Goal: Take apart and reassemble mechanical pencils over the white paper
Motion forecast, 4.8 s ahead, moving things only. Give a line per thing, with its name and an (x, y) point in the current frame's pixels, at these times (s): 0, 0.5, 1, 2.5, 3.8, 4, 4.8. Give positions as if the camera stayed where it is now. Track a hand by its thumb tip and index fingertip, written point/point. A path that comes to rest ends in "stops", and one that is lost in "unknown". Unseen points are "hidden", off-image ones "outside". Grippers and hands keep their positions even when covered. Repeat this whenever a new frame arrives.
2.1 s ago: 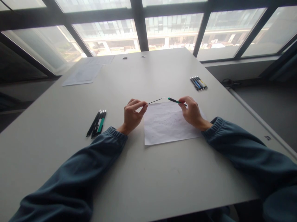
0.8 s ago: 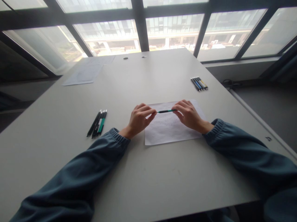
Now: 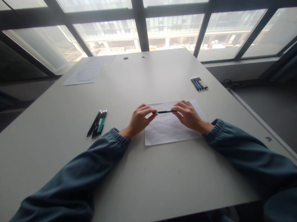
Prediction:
left hand: (157, 114)/(158, 113) (159, 115)/(157, 113) (159, 115)/(156, 114) (159, 116)/(158, 113) (158, 114)/(156, 114) (158, 114)/(157, 113) (157, 113)/(154, 118)

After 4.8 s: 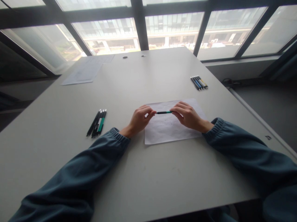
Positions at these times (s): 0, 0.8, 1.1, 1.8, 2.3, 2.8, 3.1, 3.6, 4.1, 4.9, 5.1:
left hand: (157, 112)/(153, 117) (159, 114)/(156, 113) (159, 116)/(157, 112) (156, 112)/(155, 117) (158, 114)/(156, 114) (159, 114)/(157, 112) (157, 113)/(155, 119) (159, 115)/(157, 116) (159, 116)/(157, 116) (158, 114)/(156, 113) (159, 117)/(157, 117)
right hand: (173, 114)/(169, 113) (173, 113)/(169, 113) (173, 113)/(169, 113) (173, 113)/(169, 113) (173, 113)/(170, 113) (173, 113)/(169, 112) (173, 114)/(169, 112) (173, 113)/(170, 113) (173, 113)/(170, 114) (173, 109)/(174, 109) (175, 107)/(172, 107)

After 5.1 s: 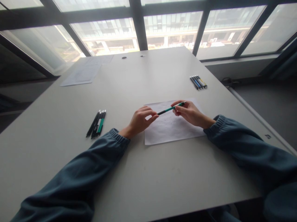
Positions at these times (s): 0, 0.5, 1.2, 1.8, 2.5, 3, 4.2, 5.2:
green mechanical pencil with black grip: (171, 109) (185, 107) (186, 109) (185, 107) (190, 103) (186, 109) (185, 109) (170, 110)
left hand: (159, 117)/(157, 117) (155, 113)/(156, 116) (156, 113)/(157, 117) (157, 115)/(161, 111) (159, 118)/(162, 110) unknown
right hand: (175, 107)/(172, 107) (193, 88)/(190, 101) (191, 91)/(194, 103) (193, 89)/(179, 98) (173, 107)/(178, 110) (171, 115)/(177, 116) (173, 114)/(178, 116) (180, 103)/(170, 105)

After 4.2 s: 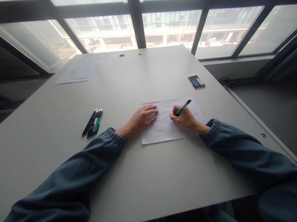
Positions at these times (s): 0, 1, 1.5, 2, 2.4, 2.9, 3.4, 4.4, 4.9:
green mechanical pencil with black grip: (182, 109) (167, 110) (165, 107) (163, 106) (161, 104) (157, 106) (172, 88) (187, 89) (188, 88)
left hand: (156, 118)/(159, 112) (154, 115)/(153, 116) (153, 112)/(152, 113) (151, 110)/(151, 110) (149, 108)/(149, 105) (144, 105)/(145, 104) (140, 103)/(135, 92) (141, 106)/(142, 95) (143, 107)/(143, 95)
right hand: (170, 114)/(175, 116) (177, 103)/(167, 105) (178, 101)/(173, 102) (178, 100)/(177, 101) (175, 102)/(175, 101) (170, 109)/(169, 109) (185, 93)/(183, 95) (192, 95)/(193, 97) (194, 94)/(193, 96)

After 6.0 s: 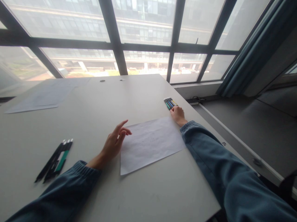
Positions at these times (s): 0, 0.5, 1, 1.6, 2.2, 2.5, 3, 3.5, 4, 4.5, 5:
left hand: (125, 131)/(127, 121) (126, 131)/(128, 121) (127, 132)/(129, 122) (128, 132)/(129, 122) (127, 131)/(129, 122) (128, 132)/(130, 123) (132, 135)/(134, 127) (138, 143)/(138, 129) (131, 140)/(134, 133) (70, 145)/(73, 143) (58, 156)/(61, 152)
right hand: (171, 110)/(171, 112) (171, 110)/(171, 111) (171, 110)/(172, 111) (171, 110)/(172, 111) (171, 109)/(172, 111) (171, 110)/(172, 111) (164, 116)/(159, 113) (150, 137)/(146, 127) (150, 137)/(146, 128) (152, 138)/(147, 128) (152, 132)/(149, 123)

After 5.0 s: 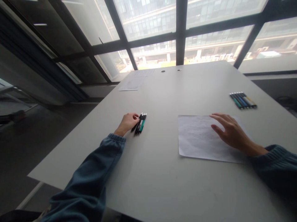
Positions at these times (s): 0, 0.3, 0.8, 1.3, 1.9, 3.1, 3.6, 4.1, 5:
black mechanical pencil: (136, 124) (135, 117) (189, 117) (206, 117) stops
left hand: (139, 120)/(139, 117) (138, 114)/(138, 112) (188, 114)/(186, 113) (192, 117)/(189, 114) (188, 118)/(188, 116) (187, 116)/(188, 115) stops
right hand: (212, 126)/(209, 115) (213, 125)/(209, 116) (207, 127)/(202, 121) (214, 121)/(211, 117) (218, 118)/(216, 117) stops

